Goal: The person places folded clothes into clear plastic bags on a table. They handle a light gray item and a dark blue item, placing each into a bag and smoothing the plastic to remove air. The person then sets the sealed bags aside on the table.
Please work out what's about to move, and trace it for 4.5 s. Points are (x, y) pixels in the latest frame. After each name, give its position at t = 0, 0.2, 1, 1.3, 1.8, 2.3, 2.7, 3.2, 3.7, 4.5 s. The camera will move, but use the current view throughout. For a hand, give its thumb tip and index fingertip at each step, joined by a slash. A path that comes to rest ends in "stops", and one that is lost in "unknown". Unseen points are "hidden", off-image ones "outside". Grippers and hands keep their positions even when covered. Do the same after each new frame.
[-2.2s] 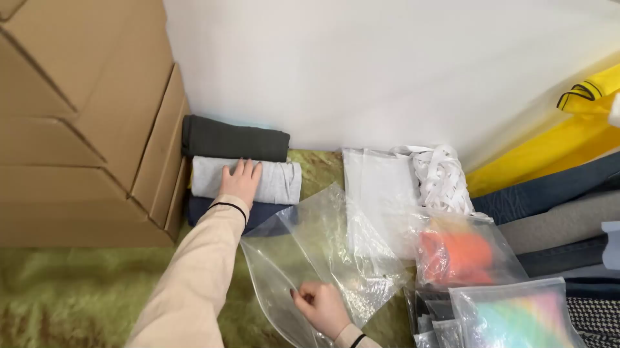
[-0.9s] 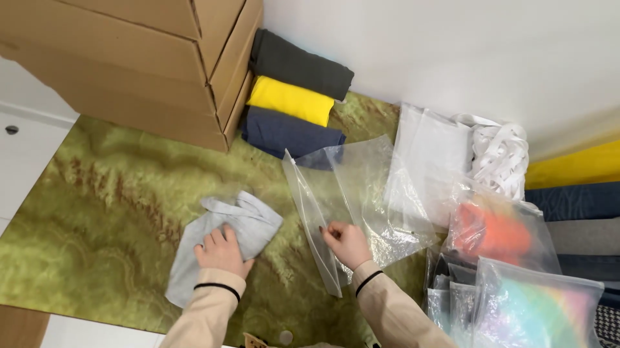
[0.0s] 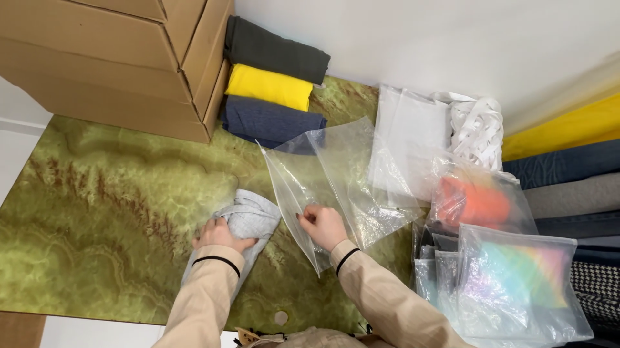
light gray folded garment: (232, 242) (232, 243) (238, 246) (251, 255) (253, 256) (278, 217) (306, 195) (327, 208) (327, 208) (286, 244)
clear plastic zip bag: (334, 189) (331, 190) (326, 194) (326, 192) (320, 194) (322, 196) (326, 196) (339, 206) (330, 213) (297, 235)
left hand: (256, 241)/(225, 225) (254, 242)/(228, 228) (252, 234)/(227, 212) (270, 241)/(252, 219) (277, 240)/(255, 224) (299, 191)/(275, 191) (299, 166)/(275, 179) (307, 201)/(300, 197) (273, 185)/(269, 195) (226, 261)/(224, 268)
right hand: (299, 220)/(306, 223) (293, 223)/(302, 226) (287, 230)/(294, 230) (289, 228)/(295, 228) (284, 227)/(291, 236) (274, 241)/(287, 249) (264, 247)/(282, 259) (280, 242)/(294, 250) (264, 247)/(279, 256) (304, 278)/(321, 254)

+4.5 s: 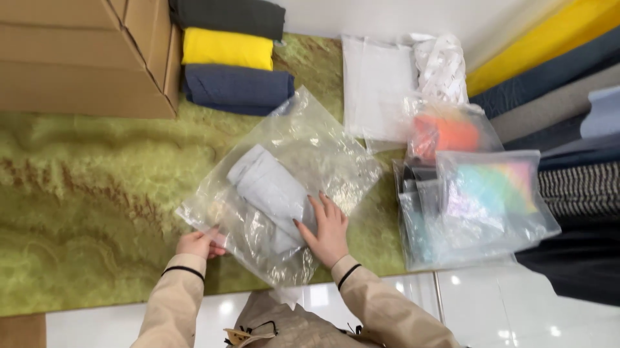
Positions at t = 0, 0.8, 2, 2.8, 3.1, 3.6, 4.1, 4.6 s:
light gray folded garment: (273, 196) (287, 224) (294, 184) (289, 169) (292, 152) (290, 139) stops
clear plastic zip bag: (283, 189) (284, 217) (277, 201) (274, 201) (276, 205) (275, 201) (275, 208) (269, 212)
left hand: (218, 228)/(217, 236) (221, 279)/(178, 257) (227, 279)/(220, 284) (223, 272)/(214, 302) (215, 281)/(203, 310) (211, 281)/(208, 300) (212, 295)/(210, 306) (214, 296)/(212, 310)
right hand: (296, 221)/(309, 198) (322, 267)/(322, 258) (254, 207)/(290, 191) (247, 185)/(291, 169) (257, 169)/(293, 152) (251, 170)/(284, 148) (299, 278)/(301, 264) (228, 309)/(214, 326)

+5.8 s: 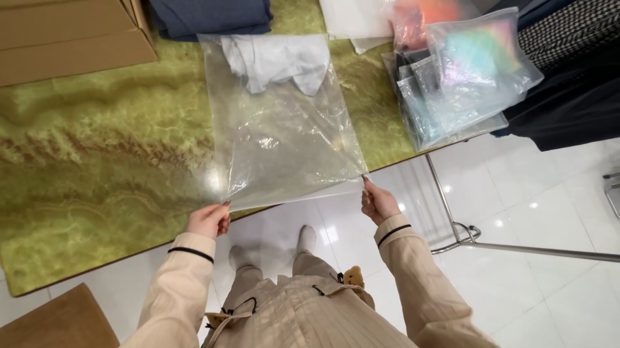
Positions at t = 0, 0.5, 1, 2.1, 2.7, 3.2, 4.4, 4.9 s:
light gray folded garment: (276, 62) (276, 62) (276, 62) (276, 62) (276, 62) (276, 62) (279, 121) (279, 116)
clear plastic zip bag: (283, 121) (290, 118) (302, 90) (268, 47) (275, 64) (283, 53) (279, 94) (279, 86)
left hand: (229, 206)/(230, 216) (233, 198)/(233, 210) (216, 123)/(225, 138) (226, 26)/(225, 23) (228, 99)/(213, 95) (218, 88)/(220, 86) (226, 114)/(213, 109) (281, 84)/(248, 47)
right hand: (364, 178)/(366, 195) (380, 160)/(385, 179) (397, 91)/(393, 106) (314, 11)/(310, 13) (344, 66)/(347, 73) (364, 57)/(361, 60) (347, 72)/(349, 75) (348, 73)/(352, 77)

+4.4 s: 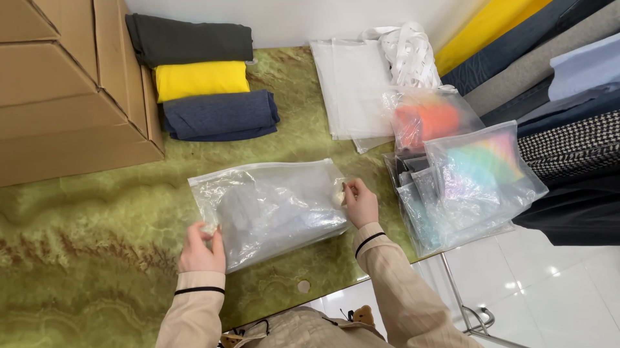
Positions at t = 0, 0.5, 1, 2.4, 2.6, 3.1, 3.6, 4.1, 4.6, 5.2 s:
light gray folded garment: (276, 215) (277, 211) (282, 208) (274, 179) stops
clear plastic zip bag: (273, 211) (273, 208) (283, 208) (278, 191) (278, 190) (277, 185) (276, 184) (272, 185) stops
left hand: (217, 233)/(205, 227) (273, 216)/(242, 183) (271, 218)/(258, 187) (275, 189)/(273, 166) (274, 187)/(272, 165) (274, 184)/(271, 163) (274, 183)/(272, 161) (275, 187)/(272, 163) (274, 187)/(270, 162) (273, 183)/(269, 159)
right hand: (344, 188)/(345, 191) (345, 188)/(349, 191) (282, 197)/(289, 168) (276, 189)/(282, 164) (275, 188)/(281, 163) (275, 183)/(280, 159) (276, 184)/(279, 159) (275, 185)/(279, 159) (273, 183)/(278, 160) (272, 180)/(277, 157)

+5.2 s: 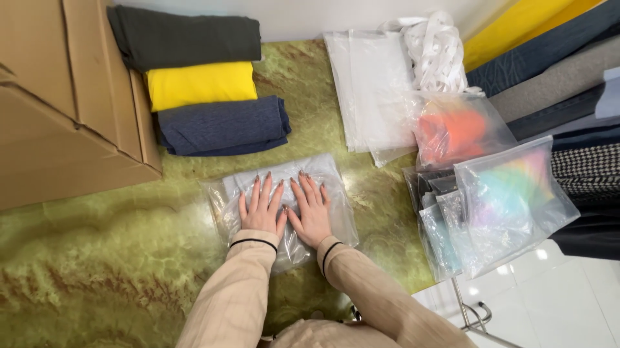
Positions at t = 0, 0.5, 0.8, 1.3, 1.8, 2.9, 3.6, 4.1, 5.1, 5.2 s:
light gray folded garment: (283, 191) (283, 191) (283, 191) (284, 193) (247, 228) (105, 250) (90, 248) stops
clear plastic zip bag: (282, 213) (291, 215) (282, 213) (281, 204) (255, 233) (112, 279) (95, 258) stops
left hand: (286, 211)/(282, 184) (268, 222)/(244, 197) (252, 222)/(215, 207) (226, 225)/(221, 230) (158, 290)/(158, 290) (81, 316)/(27, 300) (275, 204)/(253, 184) (277, 201)/(258, 180) stops
right hand: (286, 209)/(291, 183) (308, 203)/(320, 177) (321, 199)/(341, 173) (337, 199)/(341, 197) (297, 237)/(301, 238) (139, 329)/(145, 292) (368, 148)/(374, 134) (361, 140)/(372, 132) (367, 140)/(368, 135) (368, 138)/(370, 131)

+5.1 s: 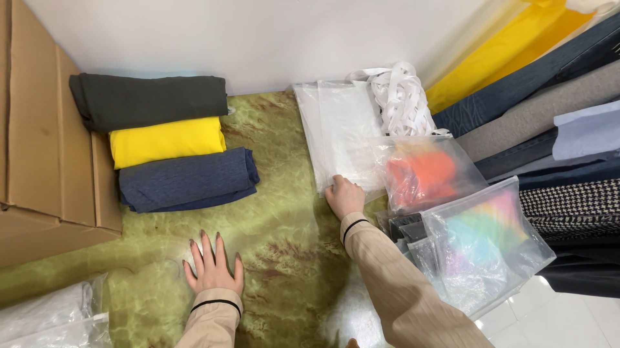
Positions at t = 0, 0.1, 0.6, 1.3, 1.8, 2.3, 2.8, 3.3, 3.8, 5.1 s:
clear plastic zip bag: (339, 137) (340, 137) (342, 140) (329, 127) (299, 213) (324, 224) (284, 226) (277, 261) (281, 264) (287, 267)
left hand: (237, 258)/(219, 236) (237, 258)/(218, 236) (236, 258)/(217, 236) (232, 257)/(218, 238) (244, 255)/(244, 254) (233, 284)/(238, 282) (208, 274)/(206, 282) (210, 280)/(207, 289) (202, 290)/(202, 300) (183, 265)/(189, 273)
right hand: (332, 189)/(334, 183) (334, 187)/(336, 179) (342, 164)/(343, 170) (339, 154)/(333, 153) (355, 191)/(335, 200) (474, 293)/(418, 275) (361, 216)/(405, 198) (184, 274)/(190, 262) (172, 259)/(176, 254) (182, 269)/(189, 264)

